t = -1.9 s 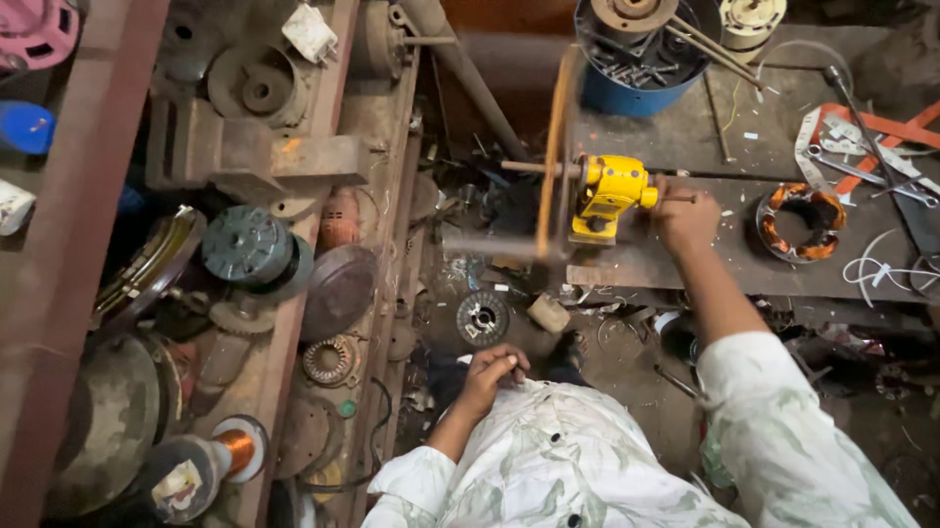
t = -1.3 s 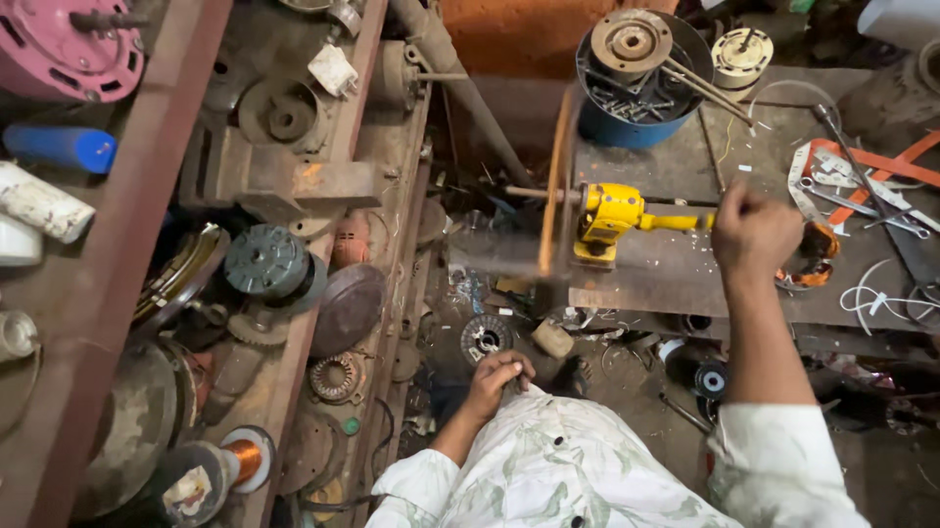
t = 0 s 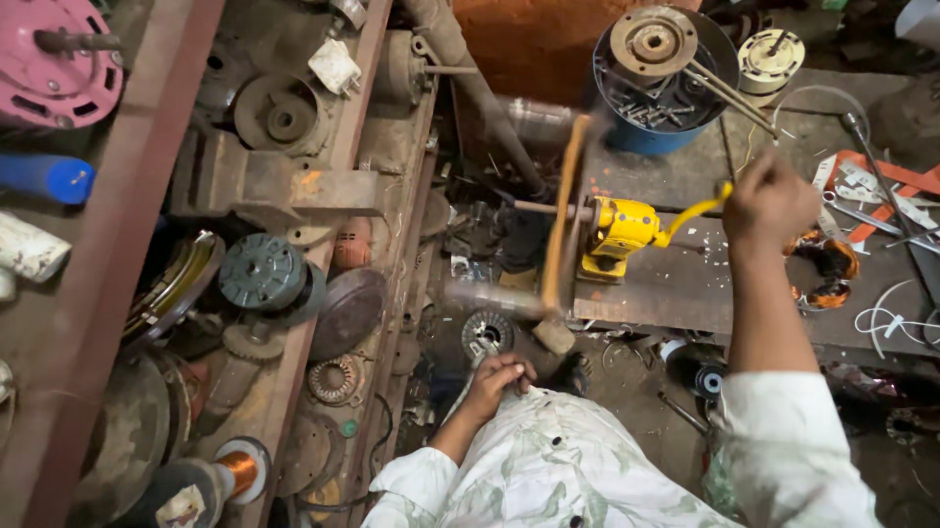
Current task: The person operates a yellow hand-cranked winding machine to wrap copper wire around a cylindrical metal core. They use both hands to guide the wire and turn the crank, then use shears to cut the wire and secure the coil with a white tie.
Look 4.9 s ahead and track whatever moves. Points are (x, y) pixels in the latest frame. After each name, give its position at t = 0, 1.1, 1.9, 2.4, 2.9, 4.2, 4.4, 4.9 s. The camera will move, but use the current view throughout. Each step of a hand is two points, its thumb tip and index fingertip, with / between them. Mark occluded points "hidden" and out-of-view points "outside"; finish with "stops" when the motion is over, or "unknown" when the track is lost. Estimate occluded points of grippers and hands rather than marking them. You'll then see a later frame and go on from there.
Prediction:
yellow crank with wooden handle: (708, 205) (705, 205) (700, 254) (672, 232) (708, 245) (678, 204) (661, 251) (716, 211)
right hand: (765, 156)/(755, 175) (759, 150)/(750, 174) (748, 213)/(745, 242) (682, 209)/(684, 220) (762, 206)/(758, 231) (701, 167)/(703, 184) (668, 253)/(668, 250) (772, 165)/(766, 177)

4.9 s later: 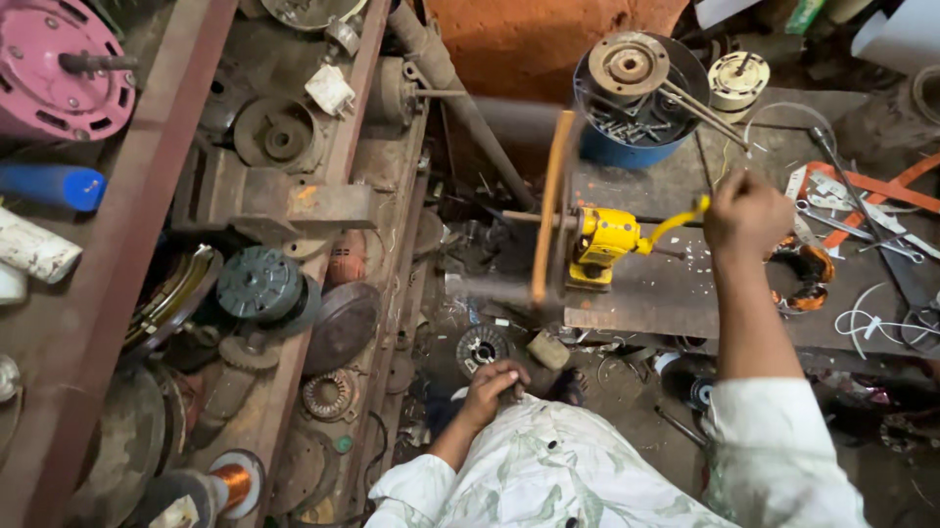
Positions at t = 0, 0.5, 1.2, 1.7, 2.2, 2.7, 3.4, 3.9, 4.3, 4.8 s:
yellow crank with wooden handle: (687, 217) (644, 269) (654, 217) (672, 271) (650, 239) (688, 251) (649, 279) (669, 207) (651, 282) (665, 202)
right hand: (734, 171)/(731, 183) (652, 263)/(662, 273) (668, 186)/(679, 201) (701, 247)/(713, 265) (661, 208)/(671, 224) (728, 212)/(730, 233) (661, 272)/(669, 278) (697, 164)/(702, 182) (658, 277)/(665, 284) (695, 156)/(703, 172)

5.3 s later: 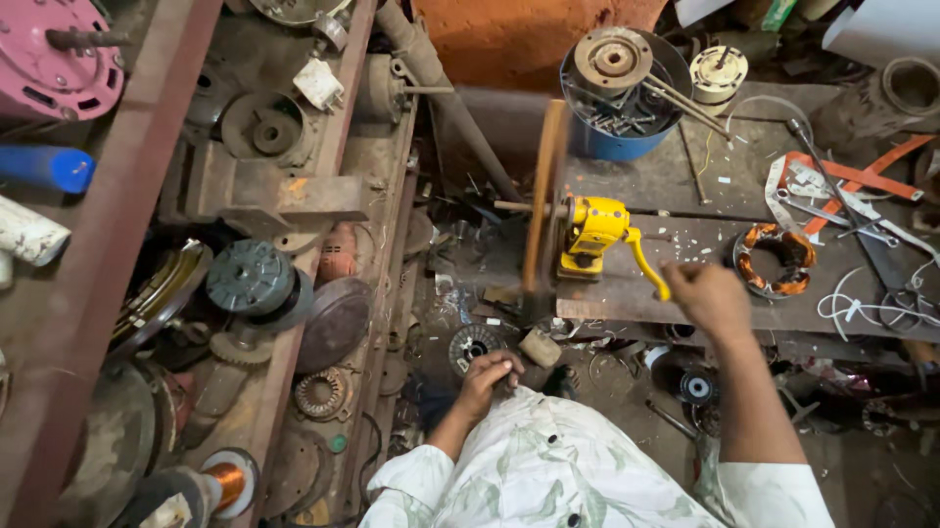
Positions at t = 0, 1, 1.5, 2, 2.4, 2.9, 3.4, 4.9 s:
yellow crank with wooden handle: (652, 276) (667, 265) (642, 237) (673, 245) (654, 192) (639, 270) (639, 257) (632, 262)
winding frame with copper coil: (540, 201) (544, 204) (543, 209) (545, 211) (542, 210) (545, 227) (543, 203) (498, 169)
long white string: (869, 308) (869, 308) (869, 308) (869, 308) (869, 308) (869, 308) (869, 308) (872, 271)
left hand: (507, 364)/(518, 372) (510, 372)/(521, 378) (509, 377)/(520, 384) (510, 368)/(521, 375) (508, 354)/(518, 360) (507, 348)/(518, 358) (509, 341)/(521, 350) (513, 230)/(502, 217)
right hand: (665, 266)/(675, 276) (695, 237)/(705, 253) (652, 209)/(663, 225) (708, 214)/(715, 233) (686, 142)/(690, 160) (659, 246)/(665, 259) (640, 257)/(648, 258) (856, 271)/(869, 288)

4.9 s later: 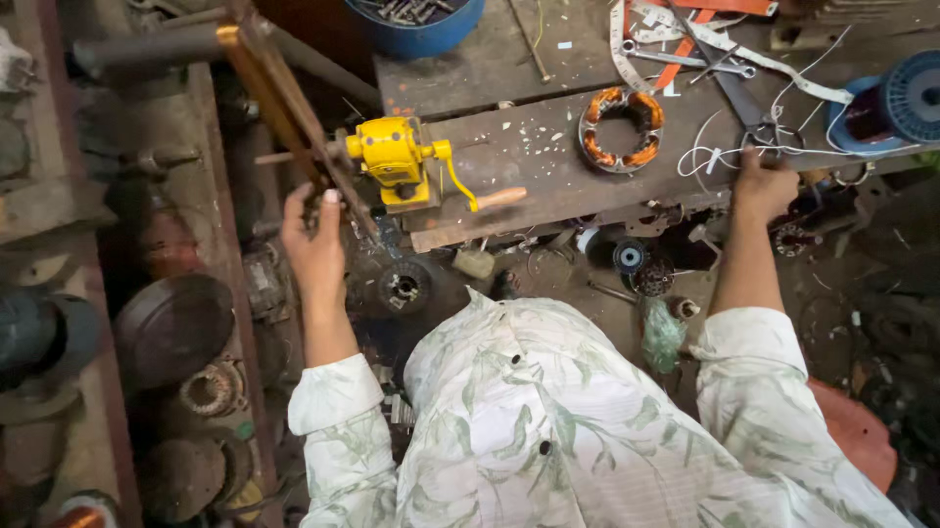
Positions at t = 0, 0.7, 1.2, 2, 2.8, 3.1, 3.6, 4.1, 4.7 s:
winding frame with copper coil: (294, 129) (329, 139) (308, 133) (308, 133) (308, 133) (308, 133) (308, 133) (308, 133) (323, 134)
long white string: (752, 148) (789, 191) (769, 225) (659, 229) (510, 194) (491, 220) (450, 260) (444, 266) (447, 225)
left hand: (334, 197)/(323, 184) (355, 203)/(346, 191) (322, 231)/(294, 213) (520, 297)/(533, 286) (305, 287)/(281, 260) (396, 354)/(404, 330) (295, 309)/(294, 301) (338, 289)/(342, 279) (333, 195)/(350, 183)
right hand: (747, 149)/(763, 164) (727, 193)/(754, 193) (784, 258)/(803, 255) (759, 208)/(762, 203) (705, 203)/(730, 183) (508, 306)/(496, 282) (541, 249)/(546, 237) (396, 306)/(394, 284) (393, 219)/(402, 205)

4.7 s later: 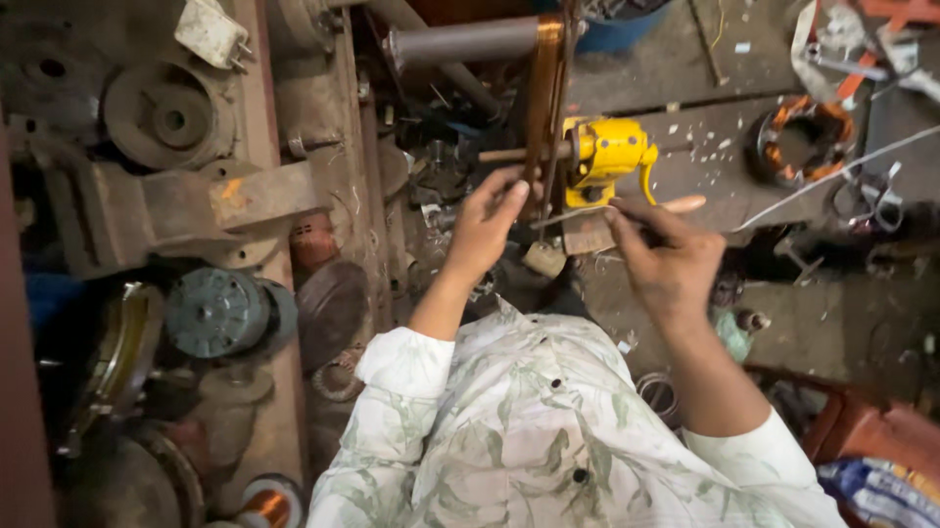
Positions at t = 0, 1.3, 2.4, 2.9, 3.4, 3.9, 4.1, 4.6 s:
long white string: (742, 226) (753, 236) (755, 238) (755, 237) (721, 259) (567, 265) (541, 258) (539, 261)
left hand: (525, 188)/(534, 175) (496, 188)/(515, 168) (548, 215)/(543, 205) (537, 238)/(539, 233) (534, 252)/(524, 246) (449, 211)/(435, 214) (451, 206)/(433, 214) (454, 214)/(436, 225)
right hand: (614, 214)/(623, 200) (546, 230)/(545, 208) (550, 261)/(551, 249) (556, 233)/(556, 205) (543, 264)/(545, 241) (561, 185)/(574, 180) (543, 216)/(548, 204) (542, 238)/(539, 217)

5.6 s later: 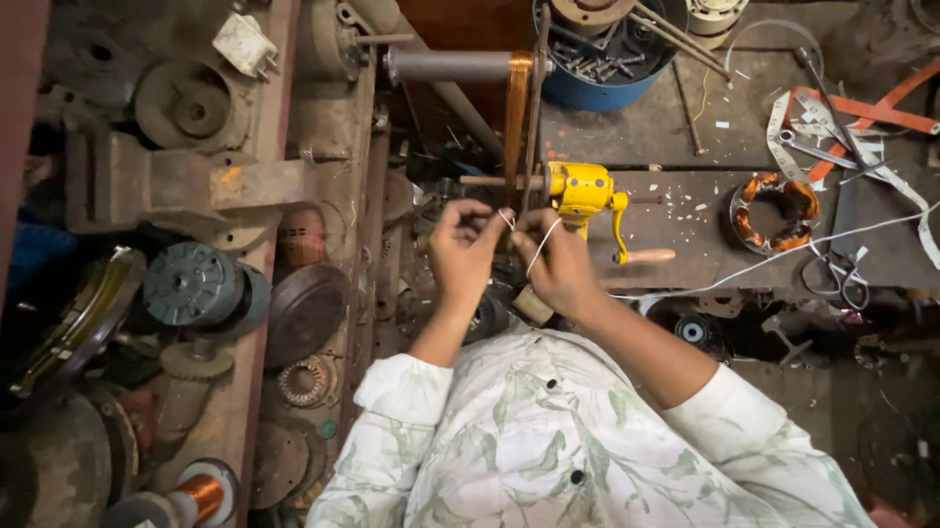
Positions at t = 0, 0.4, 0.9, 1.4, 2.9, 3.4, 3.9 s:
long white string: (646, 296) (543, 232) (558, 241) (581, 255) (529, 272) (524, 266) (486, 212)
large metal shears: (842, 238) (842, 238) (842, 238) (842, 238) (833, 316) (643, 325) (542, 296)
left hand: (504, 212)/(493, 211) (500, 229)/(505, 227) (480, 216)/(479, 217) (489, 202)/(482, 206) (489, 219)/(481, 213) (469, 214)/(474, 212) (468, 214)/(475, 210)
right hand: (518, 237)/(522, 232) (514, 226)/(512, 204) (559, 253)/(548, 225) (574, 259)/(553, 222) (819, 361)/(856, 352) (668, 383)/(633, 340) (574, 347)/(554, 339)

